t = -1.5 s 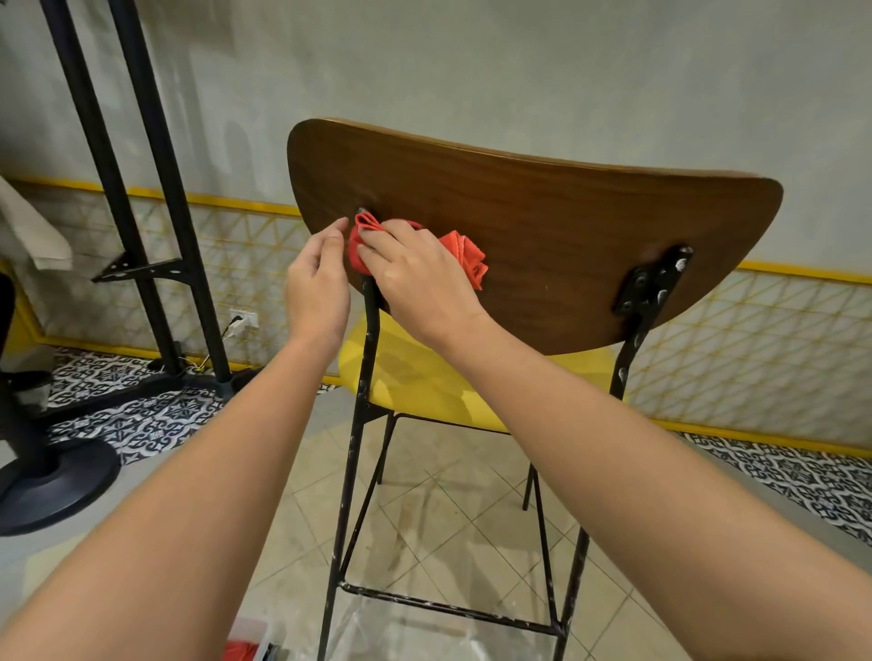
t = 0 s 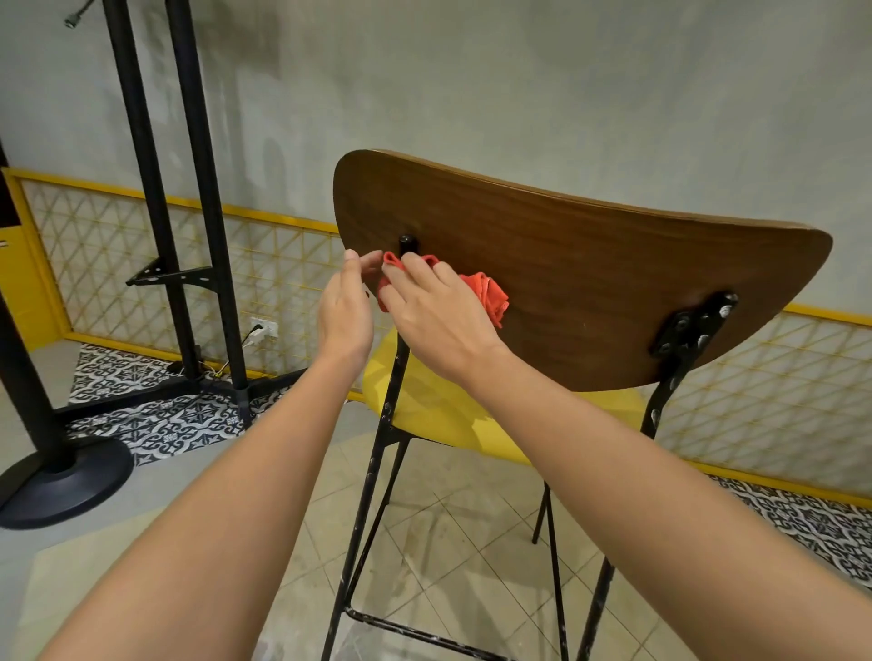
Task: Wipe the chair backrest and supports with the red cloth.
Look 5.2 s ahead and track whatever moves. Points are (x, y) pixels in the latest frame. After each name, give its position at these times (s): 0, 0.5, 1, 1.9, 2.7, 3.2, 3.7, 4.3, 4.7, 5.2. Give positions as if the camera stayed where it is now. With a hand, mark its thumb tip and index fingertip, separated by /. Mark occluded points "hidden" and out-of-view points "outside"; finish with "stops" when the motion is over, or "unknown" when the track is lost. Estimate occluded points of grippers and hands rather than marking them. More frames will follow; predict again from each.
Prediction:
red cloth: (450, 288) (449, 283) (451, 275) (444, 273) (453, 295) (455, 300) (453, 307) (449, 310) (428, 280) (426, 314)
left hand: (348, 254)/(389, 255) (345, 241)/(395, 245) (349, 232)/(390, 234) (355, 216)/(382, 211) (359, 231)/(382, 228) (362, 241)/(384, 237) (360, 248)/(381, 243) (358, 254)/(377, 248) (355, 261)/(378, 264) (343, 281)/(369, 278)
right hand: (404, 307)/(402, 296) (406, 299)/(401, 295) (416, 301)/(405, 288) (428, 296)/(410, 278) (432, 325)/(415, 312) (425, 328)/(411, 315) (429, 330)/(411, 319) (425, 331)/(411, 327) (414, 310)/(391, 292) (418, 344)/(392, 319)

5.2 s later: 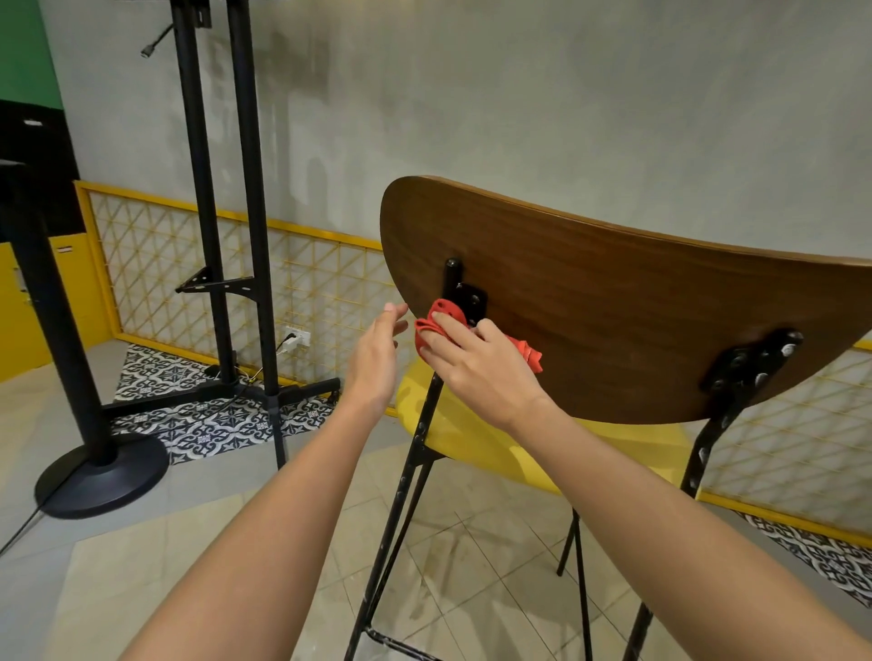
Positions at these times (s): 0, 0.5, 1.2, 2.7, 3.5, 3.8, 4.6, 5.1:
red cloth: (466, 338) (468, 340) (437, 379) (428, 407) (438, 397) (425, 424) (422, 413) (421, 418)
left hand: (387, 303)/(411, 300) (396, 317)/(418, 316) (394, 345)/(413, 347) (392, 371)/(412, 376) (391, 369)/(413, 374) (398, 376)/(420, 382) (389, 382)/(410, 388) (388, 386)/(408, 391)
right hand: (457, 367)/(432, 341) (459, 353)/(443, 340) (453, 404)/(433, 387) (449, 445)/(421, 420) (443, 405)/(433, 381) (431, 437)/(415, 417) (439, 448)/(422, 418) (432, 444)/(419, 423)

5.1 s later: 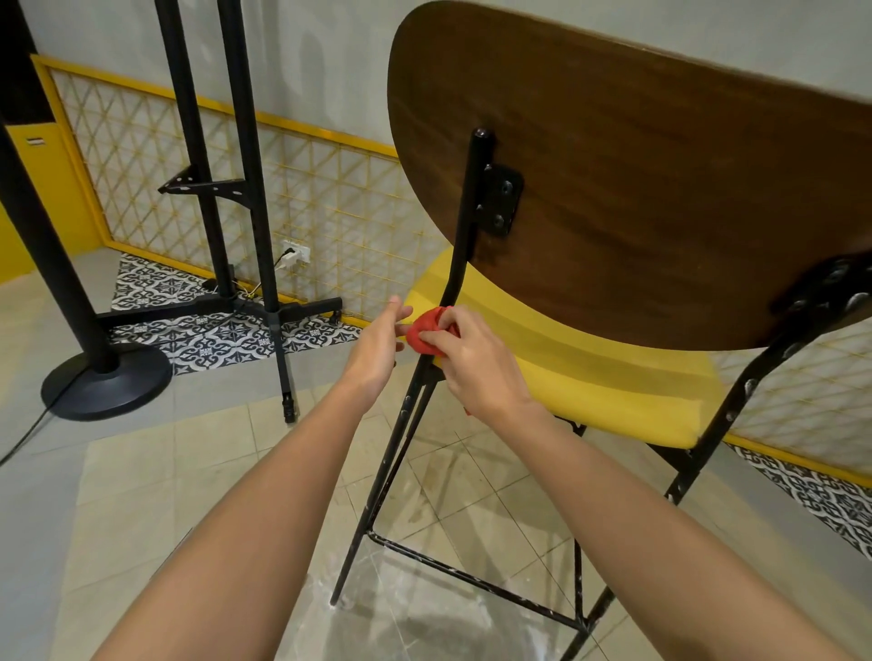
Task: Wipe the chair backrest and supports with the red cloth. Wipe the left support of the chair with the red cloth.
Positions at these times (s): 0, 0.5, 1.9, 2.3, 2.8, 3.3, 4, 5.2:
red cloth: (431, 333) (425, 339) (458, 226) (449, 269) (422, 334) (415, 360) (406, 409) (399, 399)
left hand: (394, 295)/(416, 304) (397, 290)/(421, 300) (405, 241)/(430, 251) (396, 264)/(423, 271) (392, 297)/(415, 306) (383, 310)/(414, 319) (364, 348)/(398, 364) (410, 366)/(402, 355)
right hand: (442, 361)/(428, 338) (447, 372)/(426, 347) (463, 264)/(451, 242) (460, 304)/(443, 279) (437, 368)/(422, 344) (435, 376)/(409, 358) (400, 380)/(395, 363) (445, 394)/(444, 370)

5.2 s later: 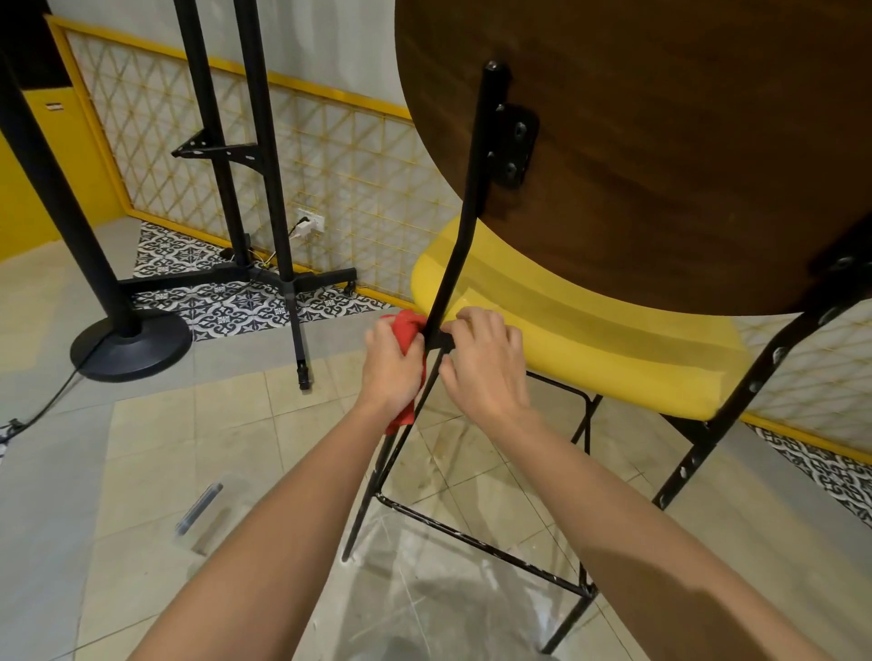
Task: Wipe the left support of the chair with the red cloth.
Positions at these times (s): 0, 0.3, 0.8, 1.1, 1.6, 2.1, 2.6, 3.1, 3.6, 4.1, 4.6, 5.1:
red cloth: (406, 363) (405, 398) (416, 380) (425, 365) (419, 384) (403, 406) (397, 410) (399, 410) (401, 419) (394, 422) (390, 430) (384, 448)
left hand: (417, 329)/(410, 318) (417, 370)/(407, 354) (421, 357)/(420, 333) (442, 341)/(424, 320) (423, 354)/(427, 357) (404, 382)/(419, 377) (397, 395)/(411, 385) (402, 393)/(411, 385) (404, 397)/(409, 390) (394, 406)/(405, 398) (388, 415)/(402, 406) (389, 425)/(378, 410)
right hand: (452, 358)/(451, 334) (453, 376)/(451, 331) (457, 381)/(453, 330) (460, 370)/(457, 329) (467, 376)/(456, 335) (457, 406)/(442, 366) (421, 390)/(429, 356) (416, 393)/(425, 357) (424, 399)/(430, 367) (417, 408)/(423, 379) (414, 416)/(417, 388) (410, 431)/(416, 403)

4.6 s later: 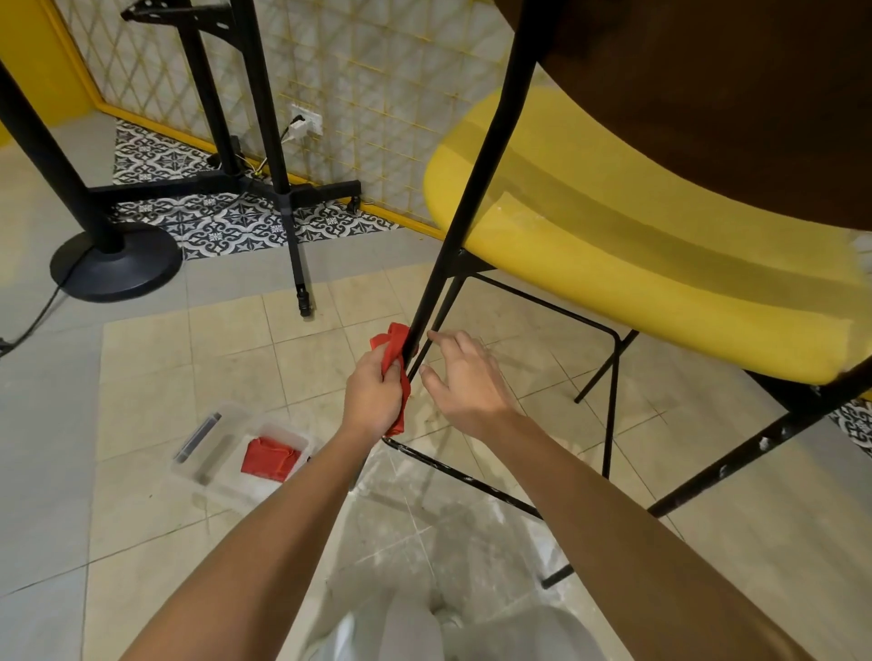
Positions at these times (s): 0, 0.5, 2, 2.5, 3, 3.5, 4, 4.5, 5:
red cloth: (395, 373) (387, 395) (418, 382) (411, 394) (396, 420) (398, 425) (395, 438) (365, 423) (377, 416)
left hand: (393, 356)/(410, 345) (393, 368)/(381, 350) (366, 347)/(360, 321) (365, 356)/(363, 334) (357, 362)/(357, 342) (367, 368)/(368, 351) (387, 390)/(375, 387) (361, 387)/(357, 385) (376, 380)/(376, 377)
right hand: (424, 360)/(429, 324) (419, 377)/(426, 343) (416, 343)/(444, 320) (410, 356)/(429, 336) (392, 378)/(404, 372) (391, 386)/(398, 378) (390, 402)/(408, 398) (396, 420)/(397, 398) (414, 392)/(415, 375)

